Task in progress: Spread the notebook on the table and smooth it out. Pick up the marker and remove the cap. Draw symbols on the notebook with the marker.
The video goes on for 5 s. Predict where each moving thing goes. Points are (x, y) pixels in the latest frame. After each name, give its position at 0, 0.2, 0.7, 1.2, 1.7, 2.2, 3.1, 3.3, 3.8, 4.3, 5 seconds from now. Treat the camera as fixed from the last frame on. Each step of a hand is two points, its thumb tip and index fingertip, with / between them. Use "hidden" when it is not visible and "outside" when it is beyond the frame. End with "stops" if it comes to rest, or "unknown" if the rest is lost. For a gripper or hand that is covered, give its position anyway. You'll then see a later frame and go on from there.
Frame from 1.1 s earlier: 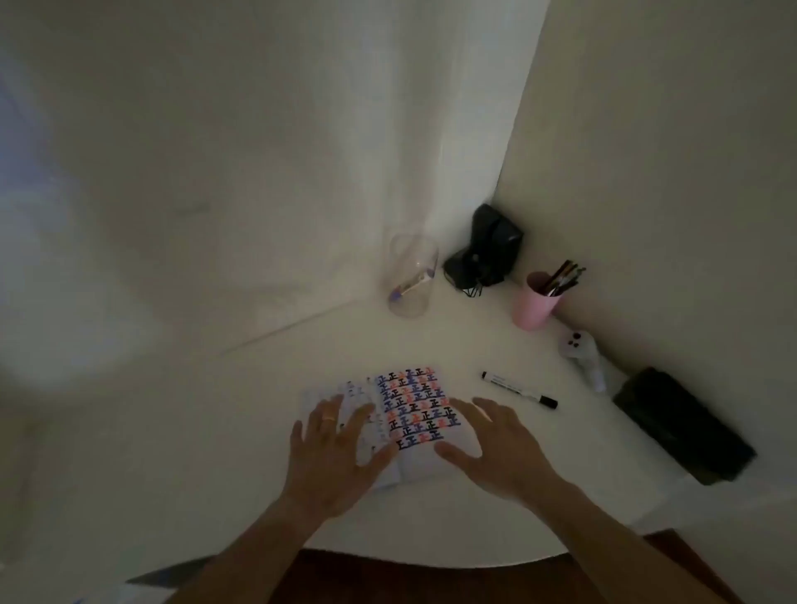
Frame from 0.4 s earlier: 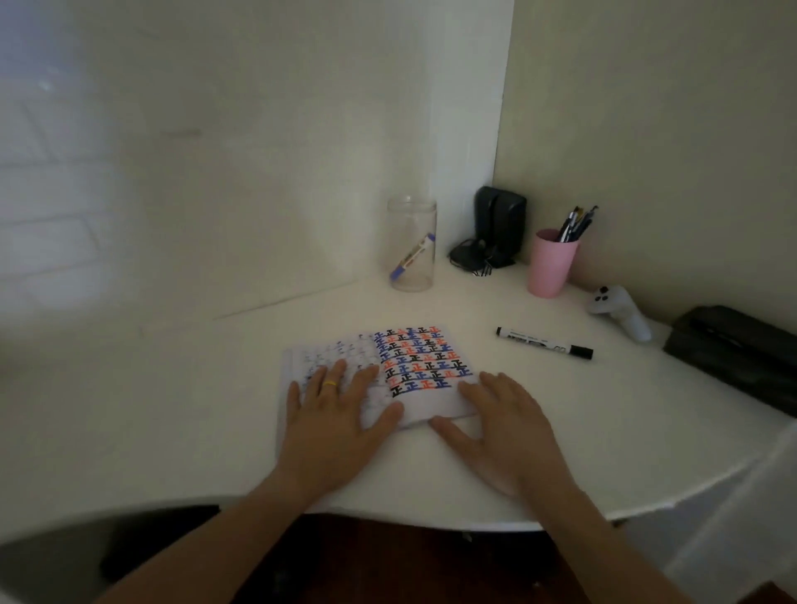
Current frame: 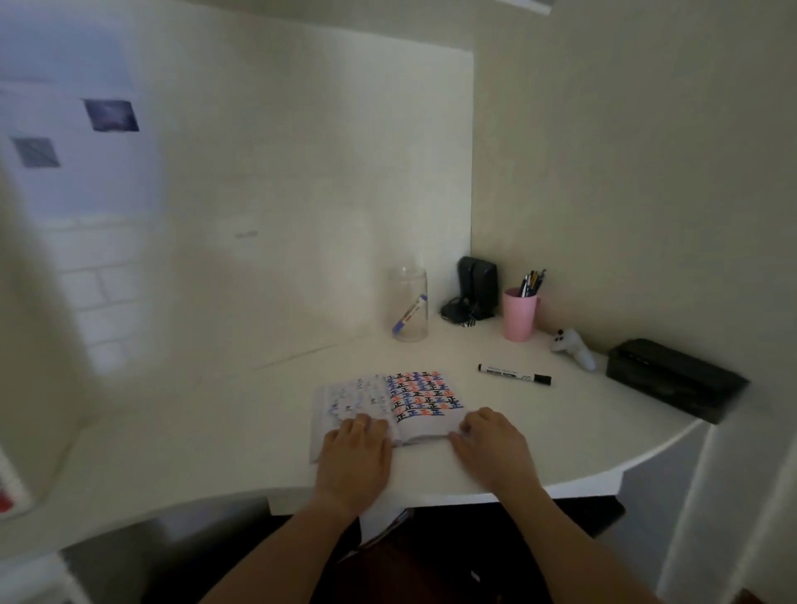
white marker with black end: (511, 374) (511, 374) (495, 370) (452, 358) (448, 358) (451, 353) (491, 377) (486, 380) stops
black marker cap: (542, 380) (542, 380) (503, 385) (462, 390) (414, 375) (410, 378) (404, 383) stops
left hand: (386, 443)/(377, 443) (401, 442)/(397, 417) (413, 386)/(402, 375) (416, 383)/(409, 380) (419, 373)/(414, 377) (426, 361)/(416, 384) (412, 384)/(404, 385) stops
right hand: (452, 432)/(464, 432) (449, 432)/(461, 427) (500, 374)/(502, 358) (445, 357)/(443, 351) (429, 361)/(422, 364) (433, 352)/(425, 370) (457, 390)/(454, 390) (455, 393)/(452, 394) (455, 394)/(453, 395) (458, 395)/(454, 396) (452, 397)/(447, 397)

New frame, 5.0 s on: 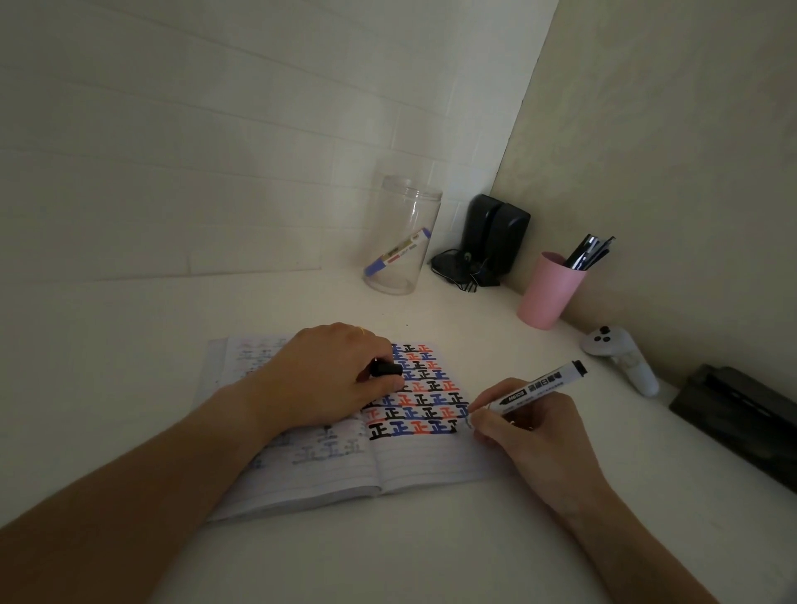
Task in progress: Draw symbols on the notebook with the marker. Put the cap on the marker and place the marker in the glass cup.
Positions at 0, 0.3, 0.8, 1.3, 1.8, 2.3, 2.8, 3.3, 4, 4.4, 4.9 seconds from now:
white marker with black end: (527, 394) (530, 390) (536, 360) (482, 340) (458, 344) (454, 330) (443, 340) (414, 331) (410, 208) (389, 236) (389, 236)
black marker cap: (386, 367) (385, 367) (388, 368) (379, 344) (388, 344) (390, 352) (393, 360) (382, 383) (389, 302) (392, 266) (392, 266)
left hand: (408, 376)/(387, 373) (408, 376)/(389, 373) (409, 374)/(390, 370) (391, 342)/(398, 326) (401, 344)/(409, 334) (413, 337)/(391, 363) (406, 358)/(385, 369) (393, 319)/(356, 354) (357, 309)/(342, 295) (357, 317)/(343, 306) (373, 445)/(355, 394)
right hand: (475, 414)/(471, 416) (479, 413)/(478, 416) (488, 371)/(485, 369) (465, 333)/(459, 328) (448, 338)/(440, 338) (464, 321)/(487, 291) (458, 330)/(480, 297) (422, 303)/(439, 267) (415, 177)/(413, 175) (414, 194)/(418, 179) (464, 431)/(469, 402)

